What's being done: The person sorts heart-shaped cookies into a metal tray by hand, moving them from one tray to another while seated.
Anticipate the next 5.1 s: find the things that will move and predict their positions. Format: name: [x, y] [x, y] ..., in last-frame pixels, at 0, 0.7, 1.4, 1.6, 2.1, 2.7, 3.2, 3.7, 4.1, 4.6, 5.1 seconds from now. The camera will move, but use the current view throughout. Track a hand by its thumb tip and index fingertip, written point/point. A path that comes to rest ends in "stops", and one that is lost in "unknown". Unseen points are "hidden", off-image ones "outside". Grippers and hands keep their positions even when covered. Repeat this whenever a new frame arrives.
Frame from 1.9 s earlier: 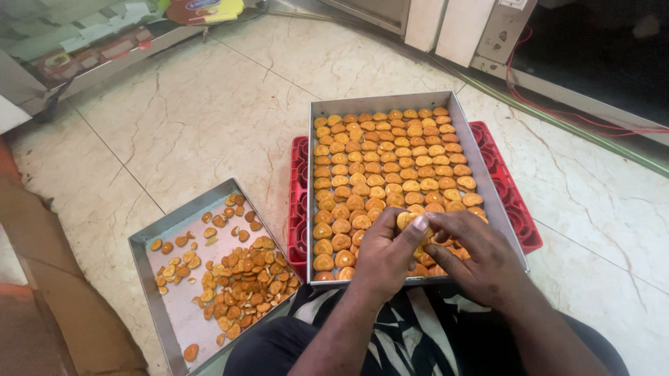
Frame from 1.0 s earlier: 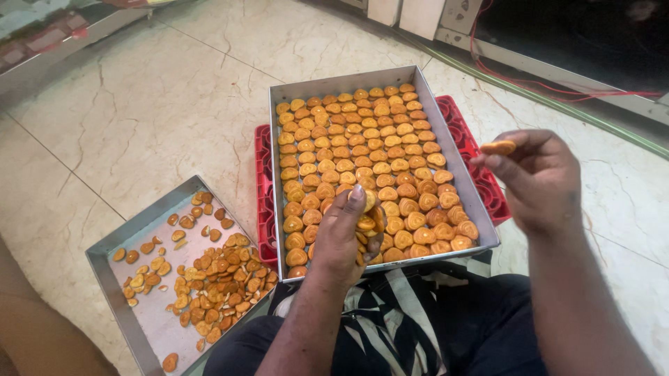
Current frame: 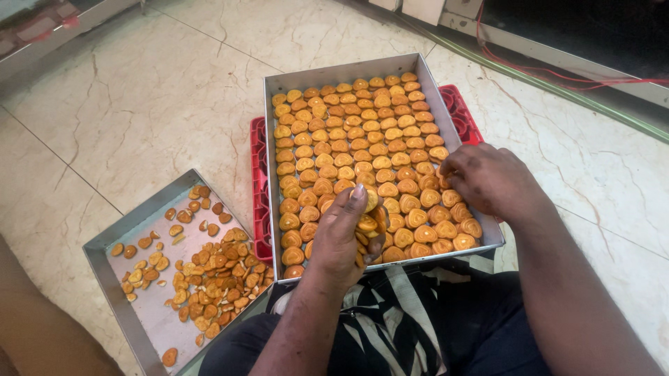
handful of heart-shaped cookies: [367, 221] [386, 228] [402, 216] [344, 211] [219, 200] [242, 194] [241, 189] [258, 179] [262, 182] [251, 179] [249, 184]
heart-shaped cookie: hidden [389, 206] [415, 204] [416, 198] [303, 168] [288, 187] hidden hidden hidden hidden hidden
heart-shaped cookie: hidden hidden hidden hidden hidden hidden hidden [283, 173] [285, 167] [288, 159] [284, 173]
left hand: [356, 188]/[376, 201] [378, 195]/[398, 202] [417, 208]/[412, 218] [408, 209]/[409, 217] [181, 178]/[200, 179] [205, 174]/[223, 174] [211, 165]/[224, 166] [267, 155]/[267, 161] [275, 156]/[267, 167] [262, 158]/[262, 157] [228, 166]/[231, 167]
right hand: [449, 186]/[449, 175] [396, 224]/[390, 192] [420, 224]/[416, 201] [416, 213]/[415, 195] [303, 168]/[312, 158] [289, 189]/[292, 178] [270, 183]/[268, 163] [283, 182]/[268, 147] [283, 176]/[290, 159] [286, 174]/[286, 150] [284, 175]/[288, 163]

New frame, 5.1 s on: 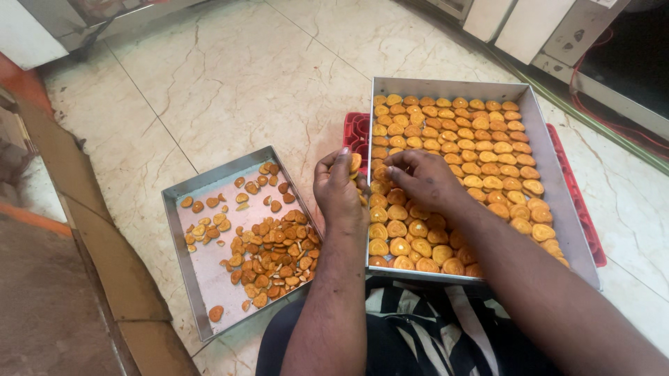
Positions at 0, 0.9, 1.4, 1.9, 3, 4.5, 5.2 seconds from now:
heart-shaped cookie: [355, 162] [359, 159] [386, 160] [406, 169] [401, 181] hidden hidden
heart-shaped cookie: hidden hidden hidden hidden hidden [389, 164] [414, 175]
left hand: [345, 151]/[342, 153] [350, 150]/[345, 152] [375, 149]/[370, 151] [359, 147]/[354, 152] [356, 148]/[354, 153] [375, 145]/[374, 157] [365, 142]/[365, 154]
right hand: [386, 171]/[388, 162] [384, 172]/[383, 165] [386, 167]/[380, 154] [413, 170]/[411, 158] [400, 185]/[399, 175] [398, 165]/[386, 160] [418, 171]/[415, 161]

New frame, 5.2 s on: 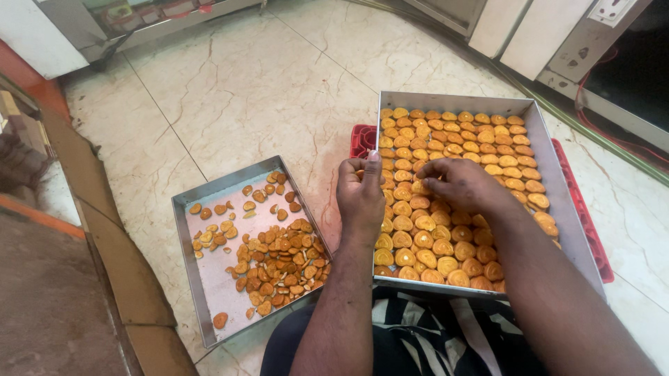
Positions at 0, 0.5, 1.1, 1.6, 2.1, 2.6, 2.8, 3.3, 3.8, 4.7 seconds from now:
large metal tray with rows of cookies: [465, 188] [465, 188] [465, 188] [465, 188] [464, 192] [467, 195] [464, 191] [467, 182] [454, 180] [478, 186]
handful of heart-shaped cookies: [359, 175] [358, 175] [358, 175] [358, 174] [358, 176] [338, 199] [331, 201] [341, 200] [370, 193] [384, 209]
left hand: [374, 154]/[373, 166] [373, 156]/[373, 166] [373, 153]/[374, 165] [369, 155]/[371, 166] [369, 156]/[369, 167] [321, 157]/[325, 168] [307, 158]/[312, 169] [319, 157]/[325, 171] [364, 162]/[362, 175] [361, 174]/[377, 185]
right hand: [425, 183]/[422, 174] [430, 173]/[425, 171] [430, 185]/[425, 178] [423, 184]/[421, 178] [553, 177]/[532, 174] [598, 224]/[572, 205] [561, 250]/[553, 225] [519, 267]/[506, 249] [593, 269]/[569, 226] [415, 280]/[441, 271]

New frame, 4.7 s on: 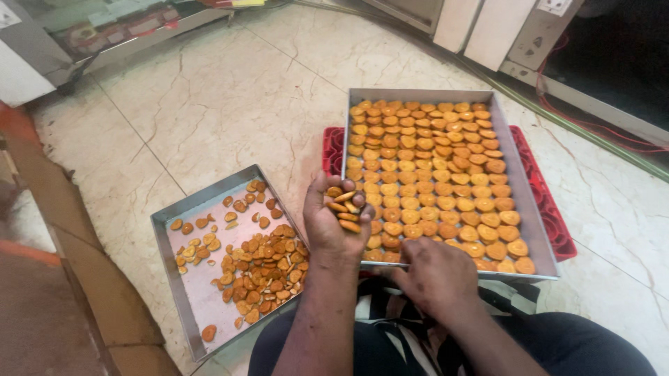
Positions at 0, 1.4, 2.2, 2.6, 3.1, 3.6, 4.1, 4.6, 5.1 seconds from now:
handful of heart-shaped cookies: [344, 207] [344, 201] [313, 207] [314, 205] [336, 213] [349, 218] [330, 212] stops
heart-shaped cookie: hidden [392, 222] [365, 241] [366, 249] hidden hidden hidden hidden hidden
heart-shaped cookie: hidden hidden hidden hidden hidden [379, 227] [390, 238] [382, 253] [381, 253]
left hand: [319, 175]/[335, 184] [361, 189]/[352, 203] [296, 172]/[300, 180] [298, 173]/[302, 180] [303, 186]/[328, 188] [330, 190]/[346, 198] [316, 183]/[324, 189] [303, 185]/[327, 190] [291, 191]/[326, 185]
right hand: [380, 273]/[406, 262] [401, 228]/[394, 218] [365, 238]/[367, 231] [364, 250]/[374, 245] [366, 241]/[368, 222] [384, 238]/[384, 229] [392, 240]/[394, 234] [385, 251]/[385, 244] [385, 244]/[382, 233]

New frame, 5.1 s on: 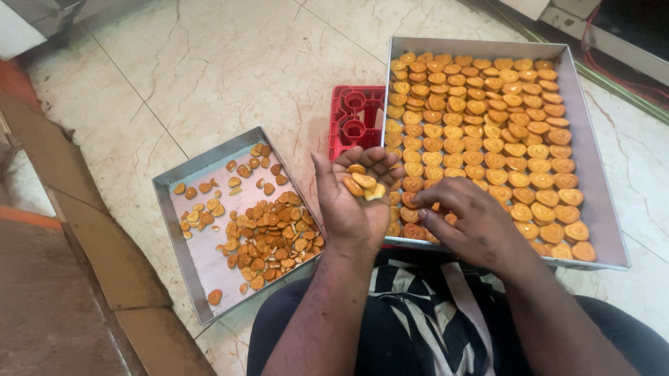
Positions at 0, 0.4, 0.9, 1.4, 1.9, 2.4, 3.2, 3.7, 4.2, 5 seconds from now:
handful of heart-shaped cookies: [363, 184] [414, 191] [432, 203] [428, 204] [400, 195] [403, 196] hidden hidden [400, 199] [424, 203]
heart-shaped cookie: hidden hidden hidden [443, 204] [439, 231] stops
heart-shaped cookie: hidden hidden hidden hidden hidden hidden [438, 206] [460, 237] stops
left hand: [313, 157]/[356, 151] [444, 177]/[424, 179] [430, 165]/[425, 178] [426, 166]/[412, 183] [380, 150]/[384, 166] [386, 151]/[390, 166] [423, 167]/[428, 180] [398, 156]/[405, 169] [361, 154]/[400, 166] [429, 183]/[424, 172]
right hand: [419, 221]/[415, 208] [427, 229]/[429, 198] [433, 217]/[436, 201] [441, 216]/[441, 187] [440, 227]/[448, 221] [445, 229]/[447, 224] [443, 228]/[441, 210] [467, 230]/[469, 223] [471, 235]/[466, 228] [505, 204]/[509, 202]

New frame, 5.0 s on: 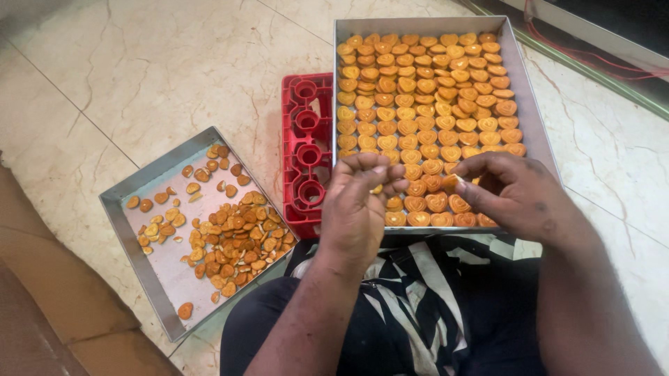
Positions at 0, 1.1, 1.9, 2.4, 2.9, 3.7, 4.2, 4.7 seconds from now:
handful of heart-shaped cookies: hidden hidden hidden [227, 221] [231, 214] [151, 191] [429, 174] [440, 188]
heart-shaped cookie: hidden [418, 194] [463, 221] hidden hidden hidden hidden hidden
left hand: [379, 167]/[374, 156] [389, 197]/[415, 153] [370, 171]/[370, 142] [208, 199]/[182, 201] [248, 212]/[231, 204] [123, 177]/[128, 187] [403, 139]/[410, 140] [422, 154]/[425, 154]
right hand: [455, 181]/[461, 178] [413, 210]/[424, 184] [458, 221]/[452, 210] [402, 215]/[416, 211] [396, 219]/[420, 218] [394, 216]/[420, 216] [454, 207]/[461, 178] [471, 194]/[477, 173]

